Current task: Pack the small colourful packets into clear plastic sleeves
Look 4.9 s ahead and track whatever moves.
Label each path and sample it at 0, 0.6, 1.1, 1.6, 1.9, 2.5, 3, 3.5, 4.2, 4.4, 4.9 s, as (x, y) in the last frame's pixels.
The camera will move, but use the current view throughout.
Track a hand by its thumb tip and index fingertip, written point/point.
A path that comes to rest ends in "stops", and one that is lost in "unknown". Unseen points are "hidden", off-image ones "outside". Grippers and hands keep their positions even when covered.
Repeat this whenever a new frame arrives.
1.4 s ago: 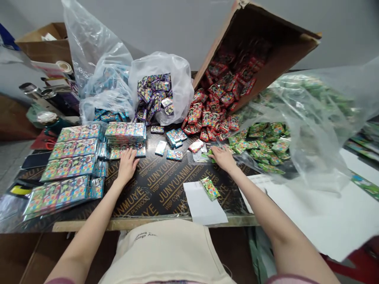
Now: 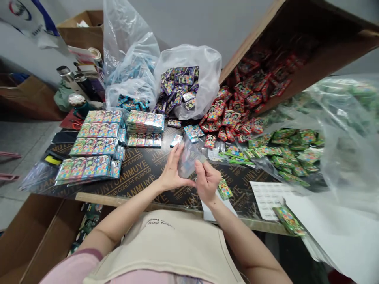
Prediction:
clear sleeve with green label and barcode: (191, 160) (168, 175) (166, 175) (168, 167) (173, 167) (175, 172) (175, 179) (176, 183) (177, 184) (177, 183) (158, 173)
left hand: (194, 182)/(181, 144) (172, 176)/(179, 166) (169, 170)/(174, 166) (169, 160)/(169, 162) (171, 164)/(170, 163) (172, 170)/(171, 165) (175, 172)/(174, 167) (174, 165)/(173, 162) (175, 171)/(175, 172) (173, 166)/(172, 166) (141, 161)/(137, 157)
right hand: (202, 159)/(194, 166) (175, 168)/(181, 163) (178, 159)/(178, 148) (170, 176)/(169, 167) (176, 178)/(174, 172) (176, 184)/(177, 173) (185, 163)/(181, 161) (183, 165)/(183, 163) (185, 173)/(183, 170) (185, 165)/(182, 159) (175, 148)/(176, 134)

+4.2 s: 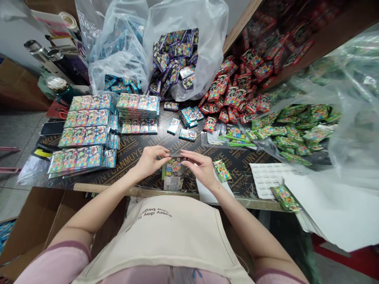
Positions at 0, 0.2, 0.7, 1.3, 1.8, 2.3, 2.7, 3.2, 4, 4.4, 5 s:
clear sleeve with green label and barcode: (173, 173) (173, 171) (155, 161) (150, 158) (149, 156) (149, 160) (146, 157) (146, 160) (155, 159) (150, 161) (157, 157)
small blue packet: (174, 126) (174, 126) (174, 127) (181, 152) (170, 153) hidden hidden hidden hidden hidden hidden
small purple packet: (171, 106) (171, 106) (171, 106) (171, 106) (171, 106) (169, 105) (168, 141) (178, 152) hidden hidden hidden
small red packet: (210, 124) (210, 124) (210, 124) (210, 124) (210, 124) (210, 124) (210, 124) (210, 124) (210, 124) (202, 127) (177, 155)
left hand: (172, 159)/(172, 160) (170, 154)/(168, 154) (136, 149)/(132, 145) (166, 170)/(172, 152) (165, 165)/(167, 141) (165, 172)/(171, 156) (168, 136)/(170, 137) (171, 163)/(170, 145) (165, 168)/(165, 139) (164, 168)/(164, 141) (168, 165)/(167, 137)
right hand: (182, 160)/(180, 156) (183, 152)/(179, 145) (173, 134)/(174, 118) (181, 161)/(183, 144) (171, 166)/(172, 146) (172, 108)/(167, 101) (175, 141)/(171, 133) (178, 162)/(177, 142) (186, 144)/(188, 129) (199, 136)/(201, 120) (177, 162)/(177, 145)

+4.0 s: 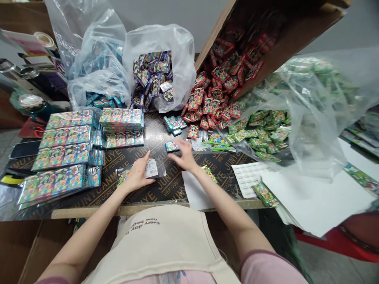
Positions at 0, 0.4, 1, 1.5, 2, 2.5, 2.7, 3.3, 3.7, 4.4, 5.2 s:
clear sleeve with green label and barcode: (141, 172) (136, 175) (143, 171) (140, 174) (134, 175) (134, 175) (134, 175) (136, 171) (141, 175) (158, 181) (161, 183)
small red packet: (193, 133) (185, 136) (163, 166) hidden hidden hidden hidden hidden hidden hidden hidden
small green packet: hidden hidden hidden (232, 141) (170, 163) (155, 170) (159, 179) (161, 172) (162, 169) hidden hidden
left hand: (153, 179)/(150, 151) (152, 180)/(150, 153) (156, 177)/(151, 149) (153, 178)/(154, 154) (168, 161)/(170, 160) (160, 167)/(152, 149) (163, 173)/(158, 152) (147, 180)/(146, 150) (151, 182)/(149, 151) (152, 159)/(152, 158) (158, 163)/(158, 164)
right hand: (172, 154)/(172, 139) (183, 145)/(183, 129) (163, 173)/(162, 156) (230, 140)/(236, 133) (172, 175)/(168, 162) (161, 186)/(158, 165) (162, 188)/(157, 164) (160, 184)/(162, 154) (158, 182)/(159, 153) (168, 156)/(170, 148) (167, 160)/(168, 161)

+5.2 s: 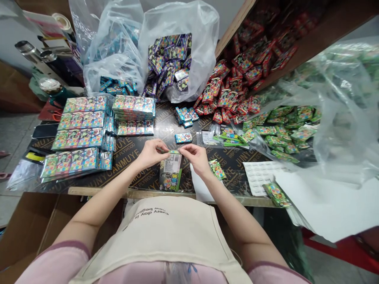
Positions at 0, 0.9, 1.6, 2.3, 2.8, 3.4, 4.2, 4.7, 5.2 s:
clear sleeve with green label and barcode: (171, 170) (172, 173) (172, 174) (172, 173) (155, 163) (171, 162) (169, 172) stops
small green packet: (217, 170) (217, 170) (217, 170) (217, 170) (227, 170) (230, 173) stops
small white sticker sheet: (205, 184) (205, 184) (205, 184) (205, 184) (205, 184) (205, 182) (198, 180) stops
left hand: (168, 152)/(169, 153) (175, 155)/(177, 155) (172, 158)/(170, 158) (174, 157)/(175, 155) (159, 175)/(170, 163) (172, 153)/(174, 144) (171, 155)/(172, 153) (168, 157)/(168, 157) (170, 157)/(165, 158)
right hand: (178, 150)/(178, 151) (204, 163)/(202, 166) (175, 155)/(179, 156) (175, 148)/(177, 146) (219, 170)/(227, 158) (207, 166)/(205, 169) (177, 152)/(181, 145) (172, 150)/(177, 151) (166, 154)/(172, 153)

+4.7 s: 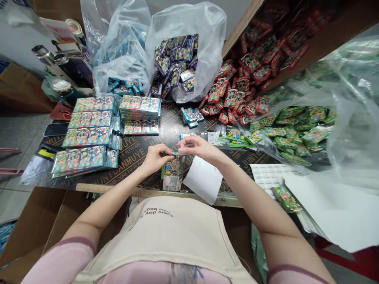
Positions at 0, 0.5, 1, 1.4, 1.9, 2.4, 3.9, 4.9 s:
clear sleeve with green label and barcode: (173, 171) (172, 172) (158, 136) (139, 127) stops
small green packet: (236, 175) (236, 175) (236, 175) (236, 175) (236, 175) (235, 167) (229, 171) (229, 171)
small white sticker sheet: (203, 180) (203, 180) (206, 163) (208, 162) (212, 161) (213, 165) (228, 177) (228, 177)
left hand: (174, 156)/(173, 156) (176, 156)/(171, 157) (156, 144)/(158, 136) (158, 136)/(155, 125) (200, 178)/(206, 166) (207, 171)/(216, 161) (174, 153)/(185, 149) (169, 147)/(167, 156)
right hand: (177, 149)/(183, 150) (172, 153)/(177, 153) (190, 156)/(195, 144) (199, 172)/(196, 158) (225, 150)/(215, 134) (229, 169)/(240, 152) (182, 142)/(184, 132) (174, 155)/(172, 149)

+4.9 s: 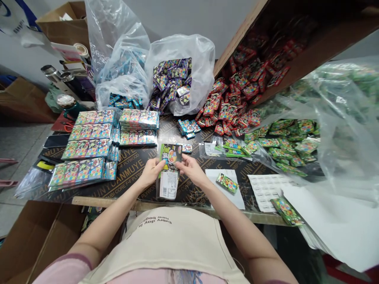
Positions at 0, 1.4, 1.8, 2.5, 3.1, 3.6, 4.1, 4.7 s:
clear sleeve with green label and barcode: (169, 171) (171, 169) (174, 169) (173, 181) (172, 183) (172, 185) (167, 182) (148, 176)
small blue packet: (187, 148) (187, 148) (187, 148) (187, 148) (187, 148) (187, 148) (187, 148) (175, 170)
left hand: (167, 159)/(165, 168) (166, 163)/(164, 164) (171, 178)/(166, 172) (167, 159)/(171, 160) (171, 166)/(171, 165) (169, 168)/(170, 168) (160, 164)/(160, 164) (165, 166)/(162, 158)
right hand: (172, 168)/(170, 161) (174, 176)/(172, 168) (179, 166)/(178, 159) (189, 157)/(185, 156) (181, 165)/(180, 164) (179, 166)/(178, 167) (183, 156)/(188, 142) (176, 160)/(171, 163)

